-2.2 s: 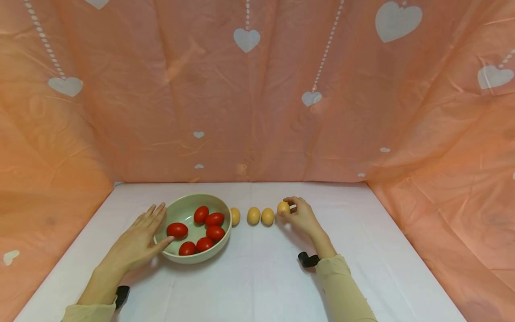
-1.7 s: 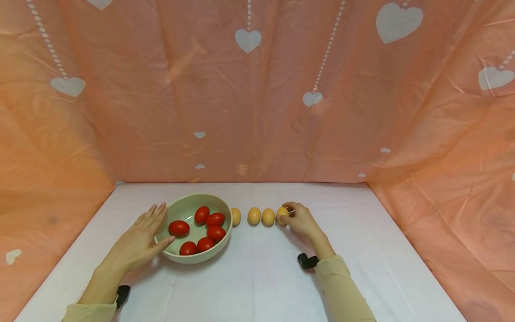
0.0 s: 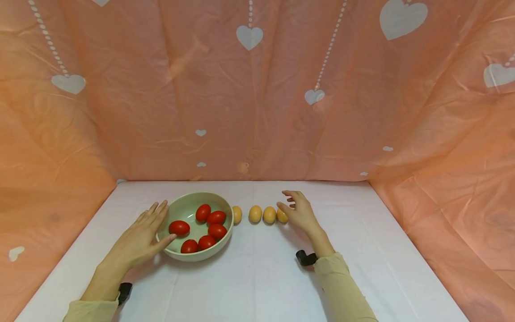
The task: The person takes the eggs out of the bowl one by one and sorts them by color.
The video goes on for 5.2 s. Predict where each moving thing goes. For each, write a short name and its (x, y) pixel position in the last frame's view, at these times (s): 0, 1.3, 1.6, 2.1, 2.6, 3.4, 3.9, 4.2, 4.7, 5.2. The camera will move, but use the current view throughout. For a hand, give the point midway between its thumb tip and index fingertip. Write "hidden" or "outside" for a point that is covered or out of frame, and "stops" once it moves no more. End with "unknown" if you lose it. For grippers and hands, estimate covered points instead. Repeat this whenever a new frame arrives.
red egg: (179, 229) (179, 229) (179, 229) (179, 229) (179, 229) (178, 228) (183, 226) (188, 220) (199, 215) (220, 212)
right hand: (277, 198) (211, 203) (198, 209) (183, 221) (174, 226) (173, 228) (176, 226) (180, 221) (193, 215) (214, 212)

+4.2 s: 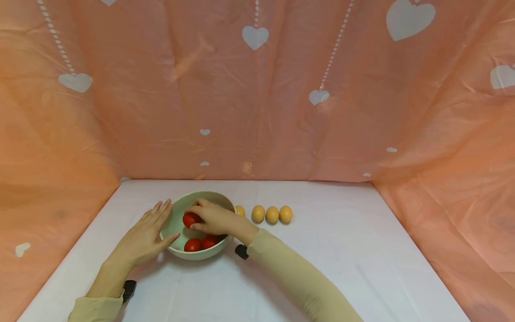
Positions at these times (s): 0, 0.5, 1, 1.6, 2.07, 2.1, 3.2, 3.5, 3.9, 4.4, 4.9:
red egg: (192, 219) (202, 214) (223, 212) (245, 213) (257, 225) (257, 226) (259, 238) (259, 239) (259, 239) (258, 239) (257, 243)
right hand: (184, 220) (196, 213) (217, 211) (239, 212) (251, 226) (251, 227) (252, 239) (252, 239) (252, 238) (251, 238) (247, 226)

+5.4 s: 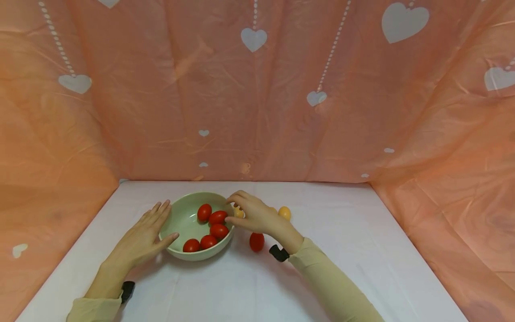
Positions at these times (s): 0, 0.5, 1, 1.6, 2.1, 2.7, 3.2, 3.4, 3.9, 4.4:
red egg: (204, 213) (204, 213) (204, 212) (202, 215) (201, 219) (201, 219) (202, 219) (205, 218) (219, 213) (240, 212)
right hand: (222, 213) (203, 211) (198, 212) (195, 217) (196, 222) (195, 221) (197, 220) (200, 219) (215, 214) (238, 214)

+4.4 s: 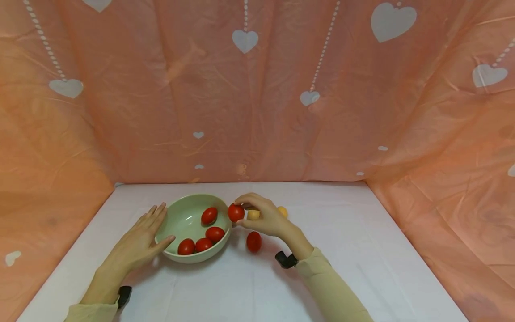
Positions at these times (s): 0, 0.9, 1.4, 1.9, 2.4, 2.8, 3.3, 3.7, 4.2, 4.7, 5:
red egg: (236, 213) (267, 228) (269, 237) (269, 239) stops
right hand: (233, 215) (264, 228) (265, 240) (264, 242) (264, 242) (264, 242) (263, 241) (259, 229) (248, 214) (229, 209) (216, 213)

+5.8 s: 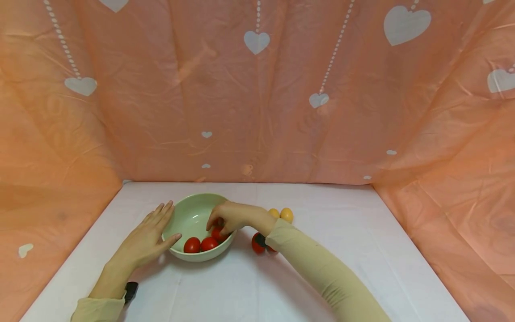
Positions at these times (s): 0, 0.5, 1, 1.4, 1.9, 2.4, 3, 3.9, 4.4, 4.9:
red egg: (220, 234) (216, 233) (214, 230) (215, 226) (216, 220) (230, 211) (249, 209) (281, 221) (290, 231) (291, 238)
right hand: (212, 233) (209, 237) (208, 234) (208, 228) (209, 220) (223, 211) (242, 209) (274, 219) (284, 228) (284, 236)

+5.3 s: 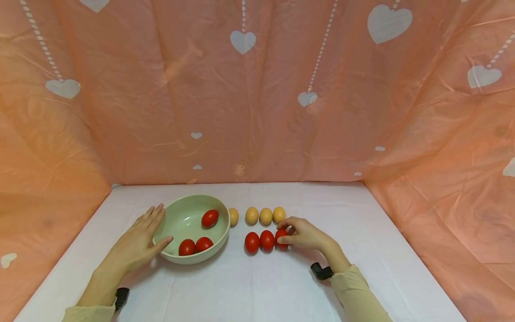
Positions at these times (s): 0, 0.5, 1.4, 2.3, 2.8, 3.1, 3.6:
right hand: (275, 237) (274, 237) (275, 235) (248, 212) (224, 218) (213, 222) (200, 231)

